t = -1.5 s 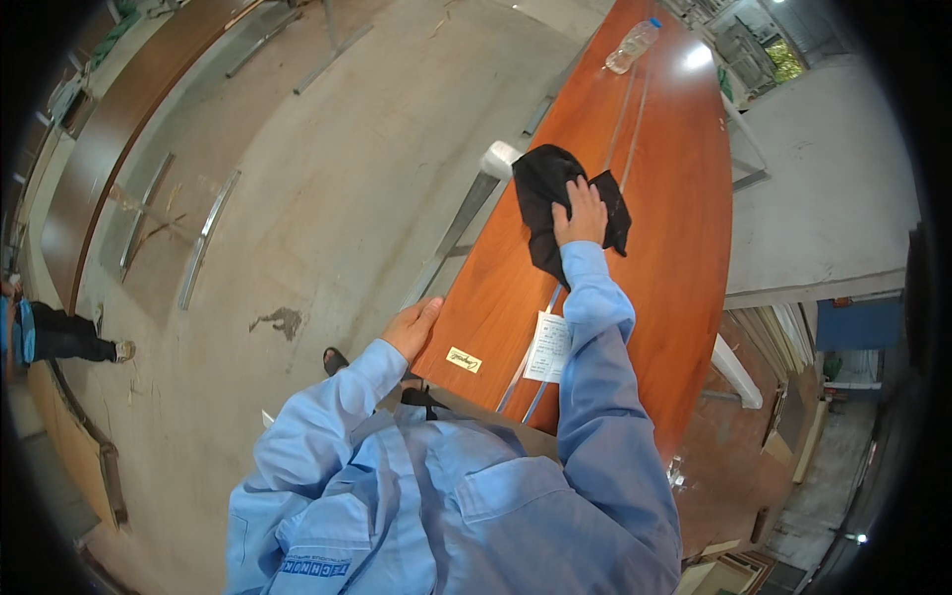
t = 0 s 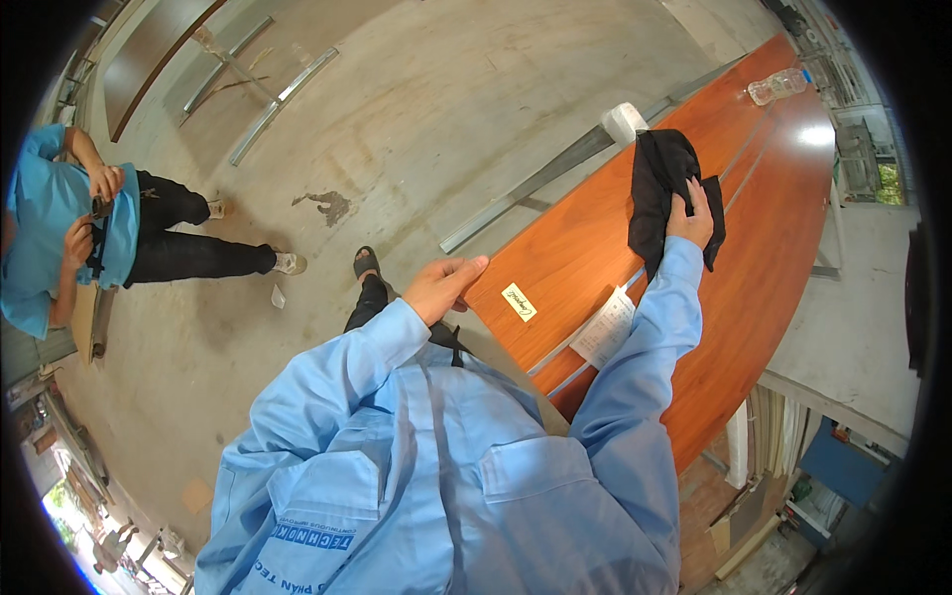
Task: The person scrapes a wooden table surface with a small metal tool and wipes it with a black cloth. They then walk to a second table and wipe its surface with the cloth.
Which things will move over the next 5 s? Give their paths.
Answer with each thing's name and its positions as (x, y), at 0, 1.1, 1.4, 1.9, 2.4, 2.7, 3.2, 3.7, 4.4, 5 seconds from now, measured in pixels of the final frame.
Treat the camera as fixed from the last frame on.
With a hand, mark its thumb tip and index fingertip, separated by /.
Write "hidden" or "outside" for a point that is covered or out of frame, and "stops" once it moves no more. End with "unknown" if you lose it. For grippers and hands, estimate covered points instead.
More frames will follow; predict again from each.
black cloth: (669, 190) (667, 192) (664, 192) (663, 193) (609, 202) (726, 208) (731, 288) (740, 189) (790, 190) (673, 325)
clear plastic water bottle with blue cap: (779, 86) (779, 86) (779, 86) (779, 86) (779, 86) (779, 86) (779, 86) (779, 86) (793, 80) (810, 123)
left hand: (480, 257)/(484, 282) (471, 265)/(480, 275) (463, 268)/(475, 271) (463, 271)/(476, 275) (420, 235)/(437, 254) (375, 213)/(377, 220) (369, 143)/(368, 150) (637, 65)/(651, 47) (783, 93)/(793, 95) (800, 129)/(812, 137)
right hand: (674, 193)/(684, 177) (672, 195)/(681, 177) (668, 195)/(678, 178) (667, 197)/(677, 180) (610, 208)/(624, 181) (701, 187)/(719, 201) (729, 265)/(740, 290) (724, 167)/(744, 189) (773, 167)/(774, 185) (707, 335)/(677, 354)

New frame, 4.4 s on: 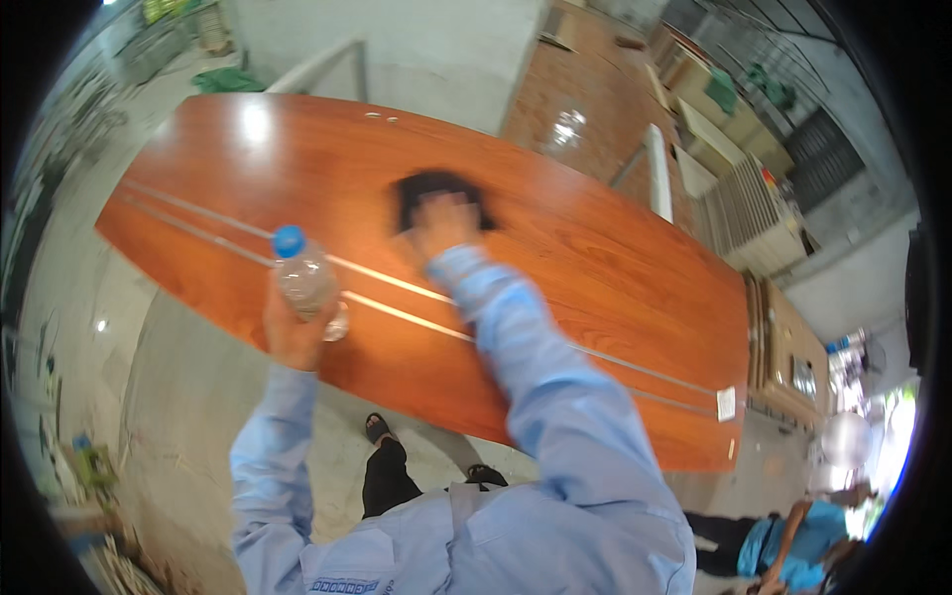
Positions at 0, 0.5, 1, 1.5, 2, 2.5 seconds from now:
black cloth: (440, 202) (682, 342) (438, 285) (420, 311) (325, 129) (190, 176)
clear plastic water bottle with blue cap: (308, 283) (316, 190) (309, 155) (322, 164) stops
left hand: (342, 292)/(308, 255) (330, 205)/(315, 169) (328, 157)/(296, 140) (354, 181)/(309, 149) (182, 474)/(180, 473) (158, 405)/(158, 402)
right hand: (428, 243)/(446, 232) (670, 302)/(688, 323) (437, 318)/(436, 281) (423, 360)/(424, 324) (308, 139)/(334, 134) (192, 189)/(193, 173)

